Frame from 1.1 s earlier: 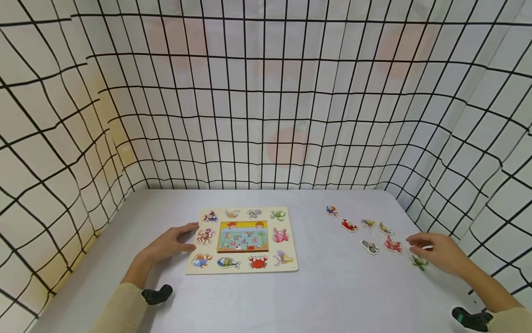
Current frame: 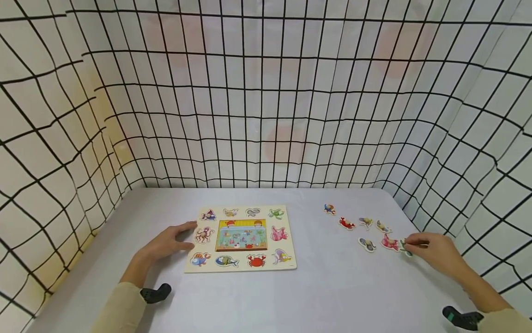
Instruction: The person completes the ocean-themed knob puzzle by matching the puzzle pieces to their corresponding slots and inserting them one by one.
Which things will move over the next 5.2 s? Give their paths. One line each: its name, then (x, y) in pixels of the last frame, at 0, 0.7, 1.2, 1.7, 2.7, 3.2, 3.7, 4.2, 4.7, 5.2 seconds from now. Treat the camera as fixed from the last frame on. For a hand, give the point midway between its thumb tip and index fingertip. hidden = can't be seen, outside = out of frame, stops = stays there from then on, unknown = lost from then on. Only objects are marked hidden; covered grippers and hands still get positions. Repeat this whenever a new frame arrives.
green turtle puzzle piece: (405, 247) (383, 229) (367, 224) (345, 219) (307, 209) (295, 208) (286, 210) (279, 211) (275, 213) (274, 213)
right hand: (407, 245) (383, 228) (370, 223) (347, 217) (309, 208) (298, 207) (289, 207) (282, 208) (277, 210) (277, 212)

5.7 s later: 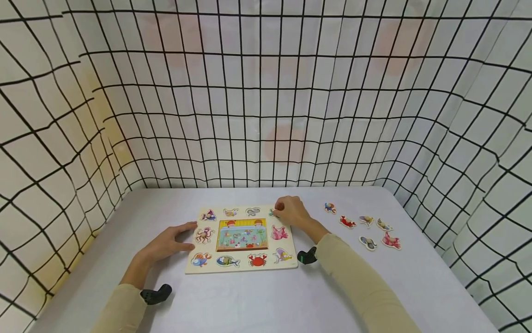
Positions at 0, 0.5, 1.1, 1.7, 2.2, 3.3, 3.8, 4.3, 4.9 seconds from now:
gray sea animal puzzle piece: (368, 242) (368, 242) (368, 242) (368, 242) (368, 242) (368, 242) (361, 234) (339, 227) (330, 222)
right hand: (278, 211) (289, 206) (309, 210) (334, 213) (353, 227) (369, 242) (362, 233) (342, 226) (331, 221)

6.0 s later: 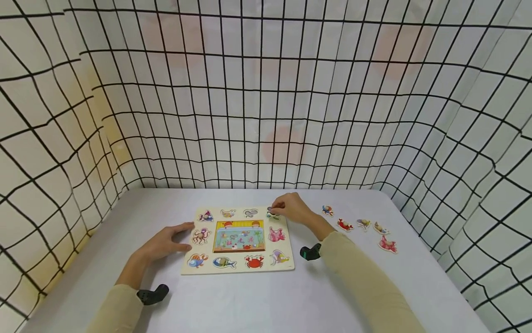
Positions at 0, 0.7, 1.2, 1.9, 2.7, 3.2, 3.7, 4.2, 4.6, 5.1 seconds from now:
gray sea animal puzzle piece: (273, 212) (253, 212) stops
right hand: (274, 210) (254, 212) (251, 213) (251, 214) (273, 209) (293, 208) (322, 210) (345, 219) stops

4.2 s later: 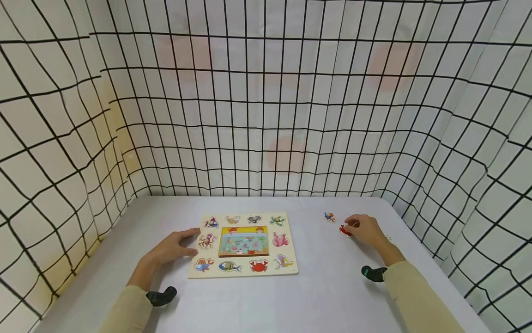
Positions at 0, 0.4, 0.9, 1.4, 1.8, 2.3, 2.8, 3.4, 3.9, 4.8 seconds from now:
red crab puzzle piece: (345, 230) (345, 229) (344, 229) (327, 227) (312, 231) (293, 236) (279, 244) (265, 257) (258, 264) (258, 265)
right hand: (347, 225) (348, 229) (346, 228) (330, 225) (314, 229) (296, 236) (283, 244) (269, 257) (262, 264) (261, 266)

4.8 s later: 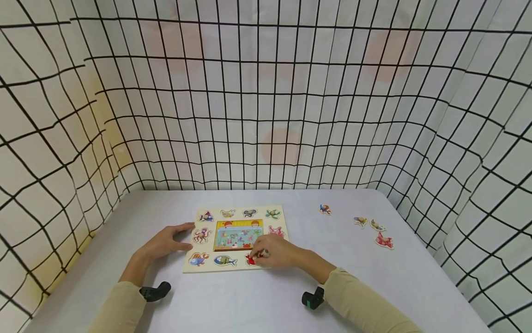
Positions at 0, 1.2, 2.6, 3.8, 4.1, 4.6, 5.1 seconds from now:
blue and orange hermit crab puzzle piece: (325, 209) (325, 209) hidden (316, 207) (309, 206) (297, 206) (287, 207)
right hand: (256, 259) (292, 216) (325, 202) (318, 205) (311, 204) (299, 205) (290, 207)

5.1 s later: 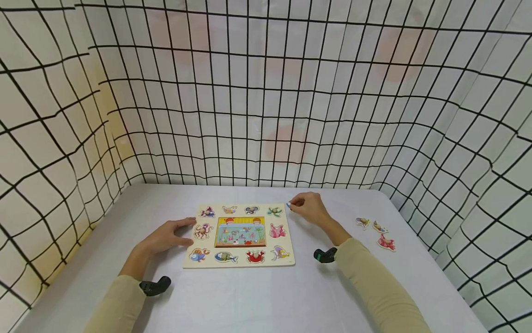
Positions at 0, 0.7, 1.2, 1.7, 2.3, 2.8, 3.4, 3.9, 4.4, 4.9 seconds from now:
blue and orange hermit crab puzzle piece: (290, 205) (275, 210) (249, 220) (225, 234) (202, 248) (196, 255) stops
right hand: (293, 205) (279, 210) (253, 221) (230, 234) (207, 249) (200, 256) (199, 257) (209, 251) (227, 240) (249, 229)

